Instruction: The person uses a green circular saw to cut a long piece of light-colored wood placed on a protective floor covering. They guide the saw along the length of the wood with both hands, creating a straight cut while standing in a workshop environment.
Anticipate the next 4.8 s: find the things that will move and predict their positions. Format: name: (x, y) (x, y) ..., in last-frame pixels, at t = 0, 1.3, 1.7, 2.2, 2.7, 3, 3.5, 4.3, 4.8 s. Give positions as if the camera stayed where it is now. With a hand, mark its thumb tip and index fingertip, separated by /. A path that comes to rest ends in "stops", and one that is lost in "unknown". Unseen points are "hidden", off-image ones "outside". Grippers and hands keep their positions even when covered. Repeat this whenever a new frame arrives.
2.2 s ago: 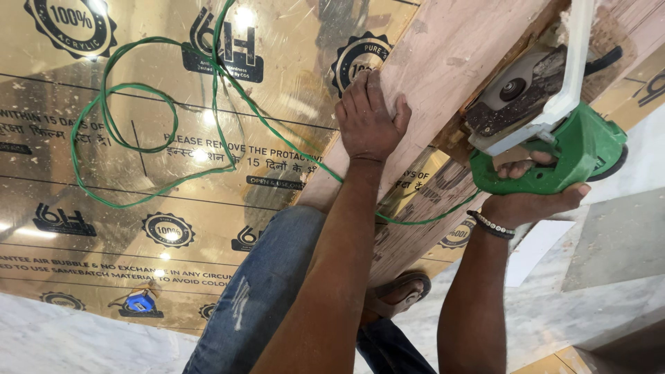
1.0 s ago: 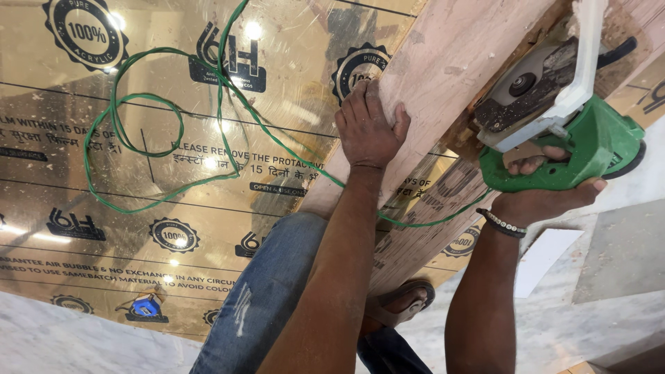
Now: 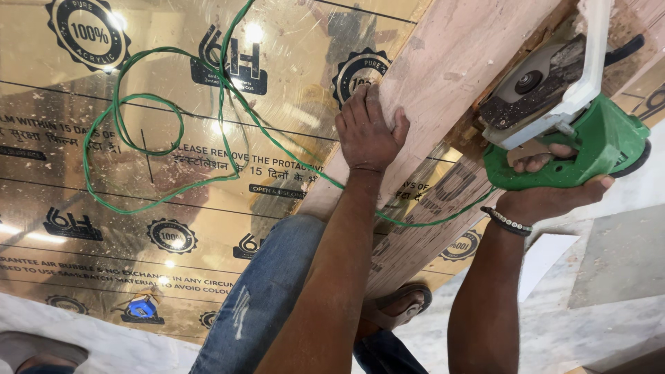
green circular saw: (566, 112) (565, 103) (567, 100) (566, 104) (569, 144) (575, 173) (551, 167) (555, 147) (548, 126)
green power cord: (226, 79) (226, 79) (226, 79) (226, 79) (226, 79) (226, 79) (188, 144) (230, 84) (200, 114)
left hand: (397, 110)/(371, 84) (391, 111)/(365, 87) (390, 113)/(364, 89) (383, 115)/(353, 90) (394, 252)/(385, 184) (424, 162)/(437, 69) (343, 181)/(349, 172) (376, 156)/(438, 67) (382, 165)/(433, 78)
right hand: (617, 191)/(551, 157) (622, 181)/(557, 145) (627, 175)/(561, 139) (617, 155)/(556, 128) (599, 185)/(533, 153) (600, 217)/(533, 176) (567, 215)/(505, 177) (550, 202)/(499, 166) (542, 195)/(494, 168)

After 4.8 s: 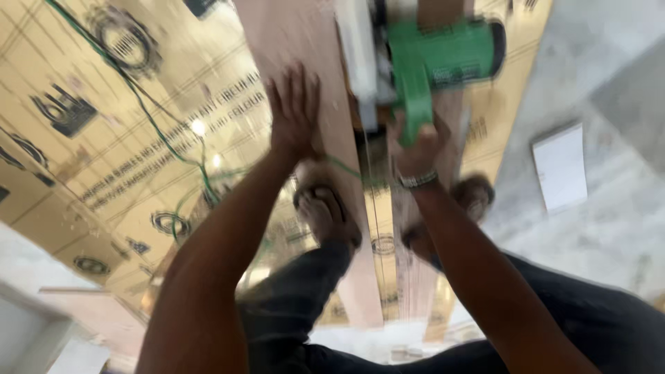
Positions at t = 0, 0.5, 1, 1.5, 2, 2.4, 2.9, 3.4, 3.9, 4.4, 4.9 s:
green circular saw: (410, 60) (414, 65) (417, 74) (454, 25) (462, 28) (464, 22) (470, 16) stops
left hand: (329, 158)/(314, 77) (318, 176)/(310, 88) (322, 134)/(293, 90) (459, 179)/(465, 147) (466, 186)/(468, 154) (467, 186)/(472, 154) (467, 185)/(474, 152) (467, 187)/(476, 155) (467, 188)/(477, 155) (471, 186)/(481, 153) (471, 183)/(479, 151)
right hand: (427, 128)/(403, 117) (469, 127)/(427, 106) (474, 124)/(433, 110) (542, 101)/(525, 80) (546, 101)/(530, 86) (561, 107)/(550, 89) (556, 107)/(542, 88) (562, 100)/(543, 82) (568, 99)/(547, 83) (572, 96)/(550, 80) (583, 96)/(557, 81)

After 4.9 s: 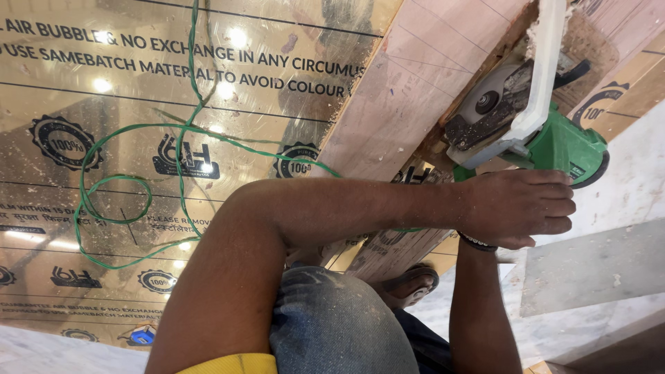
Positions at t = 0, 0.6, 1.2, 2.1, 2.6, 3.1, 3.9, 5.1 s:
green circular saw: (530, 121) (530, 120) (533, 122) (528, 134) (526, 133) (528, 131) (516, 146) (512, 139)
left hand: (528, 244)/(563, 224) (530, 247)/(565, 226) (532, 247)/(565, 229) (532, 251)/(552, 233) (529, 250)/(553, 232) (528, 248)/(552, 230) (451, 86)/(470, 7) (391, 116)/(440, 0)
right hand: (534, 209)/(525, 192) (531, 208)/(522, 190) (529, 211)/(513, 194) (533, 212)/(501, 191) (533, 216)/(498, 195) (527, 215)/(489, 193) (543, 210)/(497, 186) (525, 199)/(485, 176)

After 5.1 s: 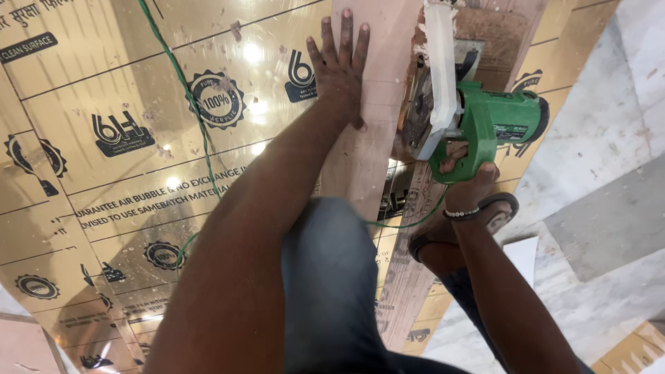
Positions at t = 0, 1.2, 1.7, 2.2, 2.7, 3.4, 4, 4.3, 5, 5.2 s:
green circular saw: (468, 114) (448, 122) (446, 116) (441, 113) (441, 114) (446, 108) (448, 105) stops
left hand: (358, 128)/(360, 24) (337, 78)/(312, 49) (329, 75)/(305, 44) (326, 74)/(302, 41) (329, 76)/(304, 43) stops
right hand: (494, 166)/(460, 154) (478, 183)/(439, 168) (482, 180)/(441, 165) (478, 176)/(438, 162) (479, 177)/(438, 162) (485, 172)/(442, 156) (487, 170)/(445, 154) (489, 170)/(446, 154) (487, 169)/(446, 151) (490, 168)/(450, 148)

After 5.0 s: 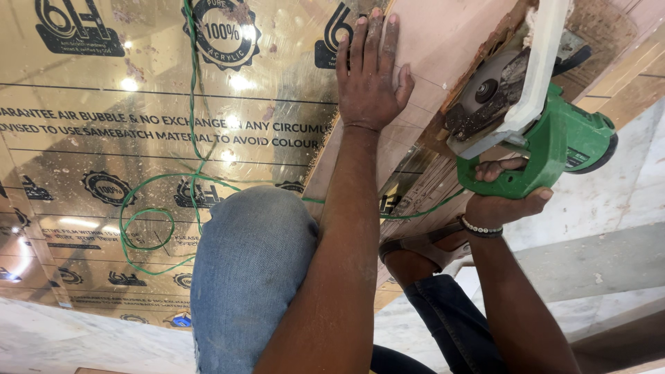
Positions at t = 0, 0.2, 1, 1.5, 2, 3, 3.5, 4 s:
green circular saw: (530, 121) (530, 120) (530, 117) (531, 115) (531, 110) (546, 110) (530, 121) (551, 139)
green power cord: (196, 175) (196, 175) (196, 175) (196, 175) (196, 175) (196, 175) (196, 175) (304, 222)
left hand: (402, 65)/(392, 17) (402, 65)/(391, 17) (401, 68)/(390, 21) (401, 70)/(389, 23) (397, 73)/(387, 26) (404, 80)/(391, 34) (394, 97)/(380, 58) (415, 271)/(408, 247)
right hand: (556, 201)/(508, 170) (557, 199)/(512, 167) (559, 196)/(510, 166) (562, 192)/(516, 160) (563, 188)/(516, 159) (581, 185)/(529, 157) (566, 162)/(517, 146) (570, 170)/(528, 164)

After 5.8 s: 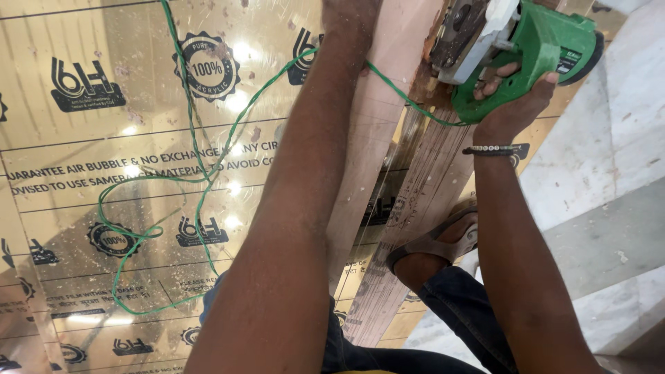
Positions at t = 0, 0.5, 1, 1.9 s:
green circular saw: (514, 47) (515, 51) (520, 47) (546, 38)
right hand: (564, 77)/(511, 72) (562, 91)/(510, 84) (564, 92)/(514, 83) (576, 98)/(527, 85)

